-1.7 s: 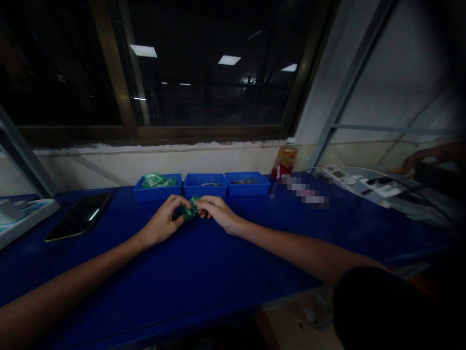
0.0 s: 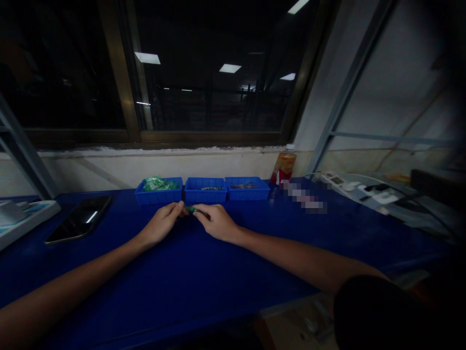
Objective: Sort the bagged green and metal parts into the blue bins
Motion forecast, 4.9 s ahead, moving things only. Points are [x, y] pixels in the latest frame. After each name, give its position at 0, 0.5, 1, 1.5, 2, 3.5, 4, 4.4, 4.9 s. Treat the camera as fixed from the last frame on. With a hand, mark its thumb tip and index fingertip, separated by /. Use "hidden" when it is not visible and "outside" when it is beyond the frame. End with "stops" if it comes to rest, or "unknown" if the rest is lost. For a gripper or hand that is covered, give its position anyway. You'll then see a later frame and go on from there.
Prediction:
left hand: [184, 203]/[188, 214] [184, 206]/[187, 208] [189, 220]/[198, 210] [178, 198]/[188, 217] [185, 212]/[184, 219] [182, 202]/[188, 211] [181, 199]/[188, 216] [181, 199]/[189, 216] [182, 206]/[182, 208]
right hand: [196, 213]/[186, 210] [194, 219]/[187, 208] [200, 206]/[202, 213] [200, 213]/[187, 209] [202, 217]/[186, 211] [199, 208]/[200, 216] [197, 214]/[193, 217] [197, 215]/[193, 218] [190, 219]/[189, 214]

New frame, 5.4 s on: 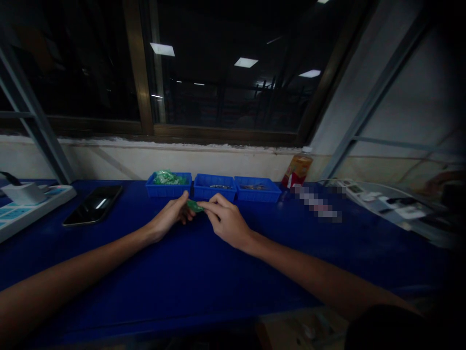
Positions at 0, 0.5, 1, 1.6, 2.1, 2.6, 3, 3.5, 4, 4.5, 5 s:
small green bag of parts: [194, 207] [202, 211] [196, 208] [205, 209] [194, 207] [195, 207] [198, 206] [199, 204] [193, 204] [195, 210] [194, 202]
left hand: [189, 195]/[197, 210] [200, 217]/[204, 216] [191, 195]/[196, 217] [201, 221]/[208, 207] [189, 196]/[192, 216] [193, 207]/[194, 209] [191, 211]/[194, 208] [192, 202]/[195, 209] [188, 204]/[188, 206] [189, 209]/[191, 215] [189, 200]/[188, 210]
right hand: [207, 210]/[196, 207] [204, 206]/[205, 217] [206, 213]/[200, 212] [206, 207]/[204, 213] [208, 208]/[195, 205] [207, 220]/[201, 211] [205, 204]/[205, 211] [205, 208]/[197, 211] [204, 217]/[193, 202] [203, 207]/[201, 214] [205, 216]/[193, 206]

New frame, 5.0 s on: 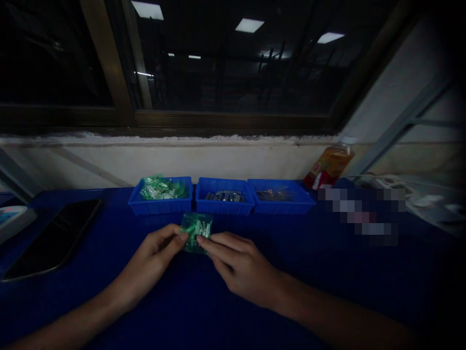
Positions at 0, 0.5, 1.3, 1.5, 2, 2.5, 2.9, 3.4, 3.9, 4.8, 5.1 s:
small green bag of parts: [196, 233] [152, 187] hidden hidden hidden hidden hidden hidden hidden hidden hidden
blue plastic bin: [162, 198] [162, 198] [162, 198] [162, 198] [168, 199] [163, 222] [163, 217] [152, 212] [150, 210] [132, 194] [128, 196]
bunch of green bagged parts: [162, 189] [162, 189] [162, 189] [162, 189] [169, 193] [168, 223] [162, 234] [143, 270] [142, 291] [127, 321] [145, 302]
left hand: [188, 232]/[187, 244] [140, 190]/[142, 188] [170, 187]/[171, 173] [169, 188]/[169, 175] [167, 209]/[164, 167] [162, 242]/[165, 208] [167, 254]/[152, 202] [129, 216]/[125, 187] [132, 228]/[104, 201] [121, 186]/[107, 178] [158, 246]/[158, 222]
right hand: [213, 256]/[194, 241] [204, 274]/[195, 264] [204, 276]/[197, 265] [244, 222]/[237, 219] [242, 213]/[236, 200] [211, 235]/[212, 206] [184, 209]/[191, 192] [173, 231]/[188, 199] [176, 232]/[191, 201] [146, 290]/[150, 237] [237, 181]/[240, 168]

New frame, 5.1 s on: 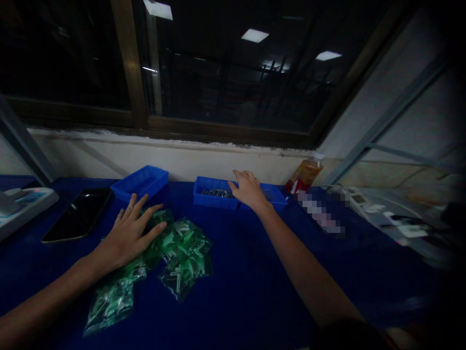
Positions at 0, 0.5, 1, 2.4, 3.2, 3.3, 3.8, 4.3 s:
blue plastic bin: [216, 193] [211, 192] [200, 202] [187, 210] [176, 221] [176, 220] [183, 210] [198, 201]
bunch of green bagged parts: [155, 262] [170, 259] [160, 271] stops
bunch of metal cylinders: [216, 193] [213, 194] [203, 205] [190, 225] [180, 239] [180, 238] [194, 231] [194, 231]
left hand: [164, 226]/[164, 208] [185, 230]/[185, 214] [166, 267]/[181, 235] [167, 259]/[180, 233] stops
right hand: [230, 181]/[233, 171] [222, 182]/[221, 181] [219, 190]/[217, 189] [206, 221]/[199, 211] [193, 239]/[186, 231] [195, 238]/[187, 232] [207, 223]/[198, 219] [226, 199]/[216, 194]

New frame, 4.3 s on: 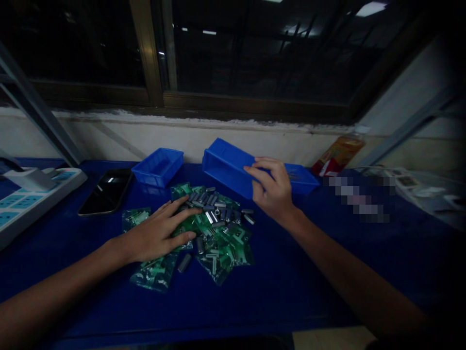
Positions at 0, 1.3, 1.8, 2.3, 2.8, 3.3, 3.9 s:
blue plastic bin: [233, 168] [216, 177] stops
blue plastic bin: [296, 180] [284, 178] [285, 164] [252, 174] [234, 180] [279, 164] [278, 178]
bunch of green bagged parts: [189, 245] [189, 245] [189, 245] [189, 245] [189, 245] [171, 240] [178, 244]
bunch of clear bagged metal parts: hidden [281, 174] [281, 162] [250, 171] [221, 221] stops
left hand: [191, 236]/[201, 210] [191, 215]/[192, 195] [190, 215]/[192, 196] [190, 216]/[192, 196] [189, 215]/[191, 196] [239, 349]/[266, 307] [203, 179]/[195, 152]
right hand: [253, 176]/[242, 170] [299, 172]/[304, 179] [307, 166]/[323, 171] [276, 176]/[287, 188] [265, 189]/[268, 198] [305, 163]/[315, 169] [298, 170]/[305, 168]

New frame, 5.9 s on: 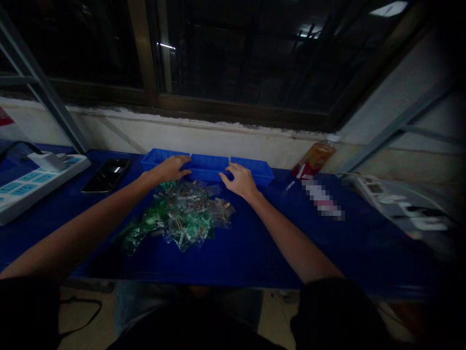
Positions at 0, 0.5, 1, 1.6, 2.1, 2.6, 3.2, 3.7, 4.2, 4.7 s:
bunch of green bagged parts: [158, 220] [158, 220] [169, 216] [193, 219] [183, 219] [181, 212] [184, 223] stops
bunch of clear bagged metal parts: [200, 205] [200, 205] [196, 206] [214, 207] [213, 211] [210, 201] stops
small bagged part: hidden hidden hidden hidden hidden hidden hidden hidden [185, 182] [203, 184]
left hand: [191, 170]/[192, 159] [161, 203]/[169, 179] [166, 222]/[176, 193] [191, 221]/[195, 194] [207, 296]/[231, 246] [238, 258]/[251, 243] [188, 169]/[191, 160] [185, 167]/[187, 157] [192, 182]/[192, 185] [198, 186]/[203, 186]
right hand: [221, 173]/[223, 171] [226, 168]/[224, 166] [187, 206]/[187, 185] [204, 206]/[202, 190] [206, 198]/[203, 186] [212, 188]/[210, 179] [221, 171]/[227, 162] [224, 169]/[226, 160] [222, 172]/[226, 163] [202, 172]/[202, 177]

